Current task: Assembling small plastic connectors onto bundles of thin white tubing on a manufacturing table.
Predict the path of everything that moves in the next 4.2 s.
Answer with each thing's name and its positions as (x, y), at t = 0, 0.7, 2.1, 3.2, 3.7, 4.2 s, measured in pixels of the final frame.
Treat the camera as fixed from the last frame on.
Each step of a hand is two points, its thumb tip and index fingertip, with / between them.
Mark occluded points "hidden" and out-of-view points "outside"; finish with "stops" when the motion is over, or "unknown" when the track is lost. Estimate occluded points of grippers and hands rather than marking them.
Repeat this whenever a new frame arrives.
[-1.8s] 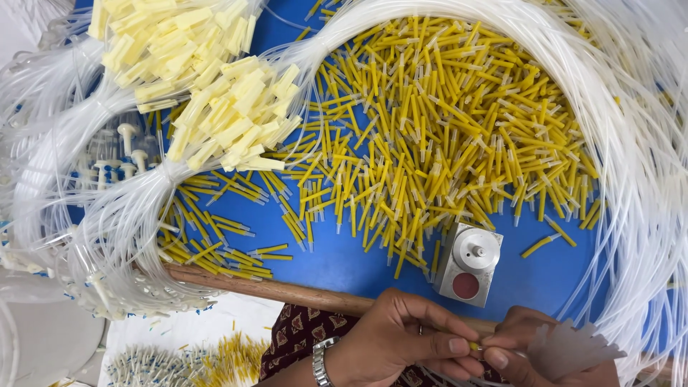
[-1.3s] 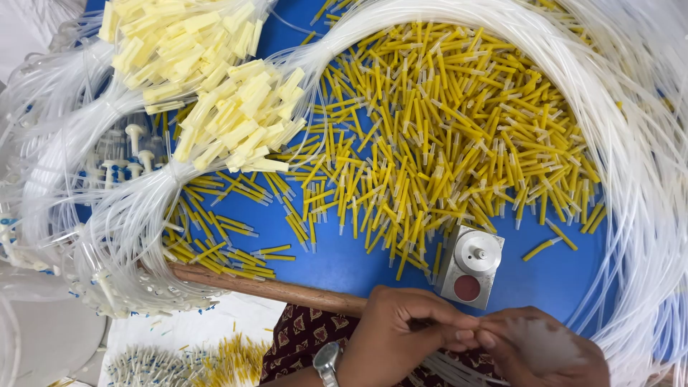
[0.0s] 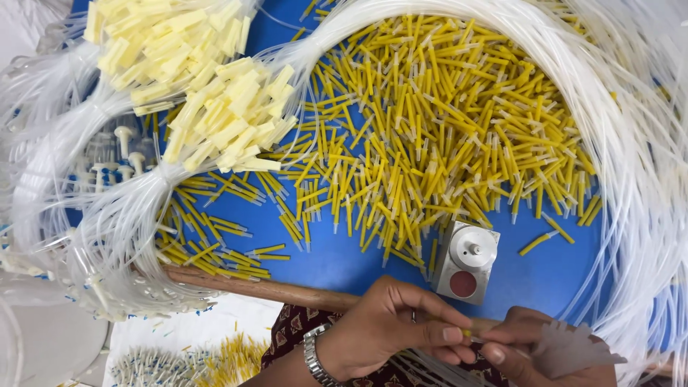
yellow plastic connector: hidden hidden hidden (442, 282) (470, 326) (478, 334)
left hand: (451, 331)/(466, 327) (447, 335)/(456, 329) (460, 327)/(472, 322) (418, 282)/(432, 272) (456, 324)/(469, 316) (464, 329)/(475, 323)
right hand: (489, 348)/(479, 333) (491, 334)/(489, 329) (486, 342)/(483, 324) (486, 305)/(496, 298) (496, 328)/(491, 317) (490, 342)/(477, 323)

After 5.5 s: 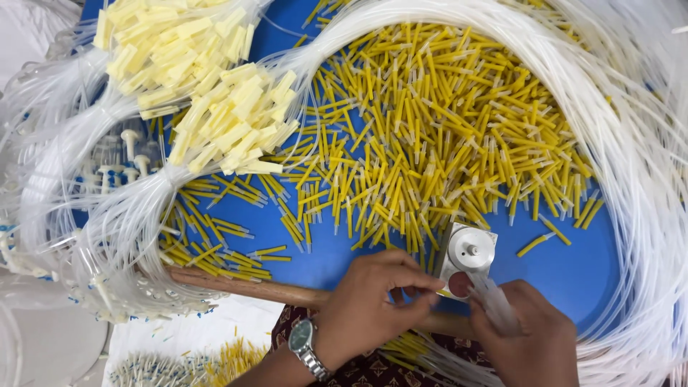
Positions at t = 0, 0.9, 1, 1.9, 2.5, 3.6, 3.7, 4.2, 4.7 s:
yellow plastic connector: (442, 291) (473, 324) (474, 322) hidden hidden hidden hidden hidden hidden
yellow plastic connector: hidden hidden hidden hidden (443, 254) (460, 330) (466, 337) stops
left hand: (431, 303)/(436, 286) (458, 321)/(469, 315) (461, 321)/(472, 315) (391, 277)/(395, 273) (414, 278)/(425, 269) (447, 329)/(456, 324) (451, 333)/(464, 328) (457, 328)/(470, 325) (458, 331)/(468, 327)
right hand: (480, 307)/(489, 293) (482, 330)/(486, 322) (484, 326)/(486, 317) (487, 326)/(488, 310) (488, 315)/(497, 306) (490, 342)/(488, 331) (488, 343)/(485, 328) (496, 344)/(483, 327) (485, 333)/(484, 325)

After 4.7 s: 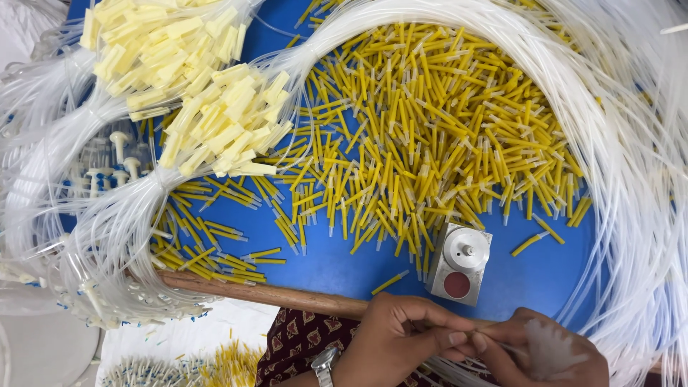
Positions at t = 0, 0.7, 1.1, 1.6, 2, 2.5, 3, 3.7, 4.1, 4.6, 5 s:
bundle of thin white tubing: (623, 206) (623, 205) (622, 209) (630, 206) (622, 205) (625, 208) (627, 210) (638, 208) (626, 206) (628, 209) (633, 210)
yellow plastic connector: hidden hidden hidden (419, 283) (457, 321) (468, 331) hidden hidden hidden hidden hidden
yellow plastic connector: hidden hidden hidden hidden hidden hidden hidden (421, 288) (465, 337) (471, 330) hidden
left hand: (458, 333)/(467, 329) (455, 327)/(466, 324) (412, 351)/(422, 345) (421, 303)/(420, 285) (440, 318)/(453, 308) (454, 329)/(463, 325) (440, 340)/(446, 334) (426, 297)/(423, 282) (448, 332)/(464, 328) (458, 329)/(466, 321) (421, 297)/(409, 290)
right hand: (484, 334)/(483, 326) (484, 332)/(483, 328) (499, 336)/(490, 326) (480, 306)/(490, 301) (485, 336)/(484, 326) (475, 341)/(474, 331) (498, 330)/(492, 326) (492, 313)/(499, 300) (484, 344)/(475, 327) (482, 331)/(479, 323) (493, 331)/(488, 322)

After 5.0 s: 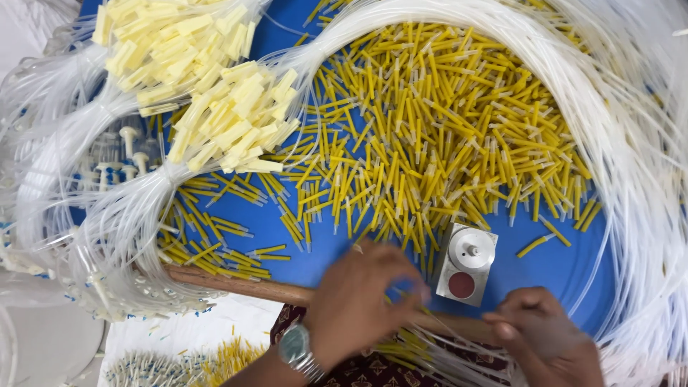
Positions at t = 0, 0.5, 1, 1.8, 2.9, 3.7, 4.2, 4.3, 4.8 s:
yellow plastic connector: hidden (417, 270) (467, 332) hidden hidden hidden hidden hidden hidden
yellow plastic connector: hidden hidden hidden hidden (424, 292) (469, 317) hidden hidden hidden
left hand: (423, 292)/(411, 286) (422, 279)/(424, 259) (452, 326)/(466, 323) (421, 289)/(419, 276) (417, 296)/(422, 287) (458, 318)/(468, 310) (453, 332)/(457, 330) (439, 334)/(442, 330) (405, 283)/(407, 268)
right hand: (495, 326)/(490, 318) (480, 307)/(487, 297) (482, 340)/(481, 329) (492, 309)/(483, 294) (481, 311)/(481, 298) (479, 325)/(480, 320) (470, 324)/(476, 324) (474, 320)/(475, 318) (482, 304)/(489, 296)

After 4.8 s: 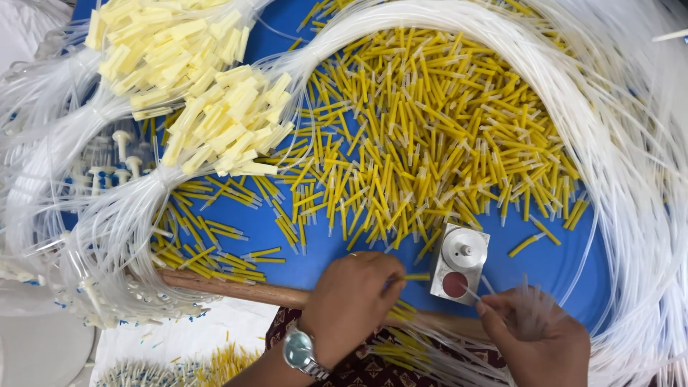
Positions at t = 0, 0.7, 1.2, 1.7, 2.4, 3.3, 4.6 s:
yellow plastic connector: (413, 277) (468, 326) (471, 321) hidden hidden hidden hidden
yellow plastic connector: hidden hidden hidden hidden (420, 281) (476, 320) hidden
left hand: (405, 286)/(407, 271) (454, 324)/(467, 318) (458, 322)/(463, 314) (421, 327)/(425, 321) (413, 287)/(416, 273) (464, 322)/(473, 315) (444, 309)/(442, 300)
right hand: (480, 307)/(487, 300) (483, 339)/(480, 331) (477, 329)/(480, 318) (502, 333)/(493, 322) (490, 316)/(496, 309) (484, 326)/(486, 318) (492, 326)/(493, 316)

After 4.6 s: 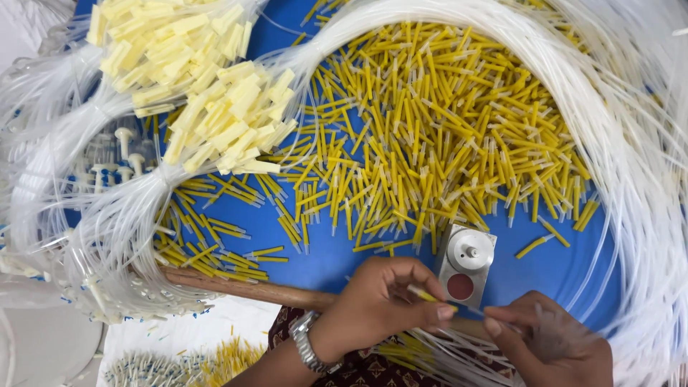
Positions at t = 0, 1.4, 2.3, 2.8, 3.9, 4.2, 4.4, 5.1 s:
yellow plastic connector: hidden hidden hidden hidden (468, 342) (474, 323) hidden hidden
left hand: (442, 307)/(441, 297) (380, 294)/(398, 281) (379, 282)/(380, 274) (381, 289)/(385, 279) (453, 332)/(465, 329) (457, 320)/(468, 313) (454, 330)/(465, 320) (397, 305)/(399, 300)
right hand: (491, 323)/(492, 314) (501, 314)/(493, 296) (474, 314)/(473, 295) (488, 317)/(496, 301) (487, 342)/(480, 332) (473, 326)/(469, 320) (479, 324)/(479, 318) (489, 318)/(485, 307)

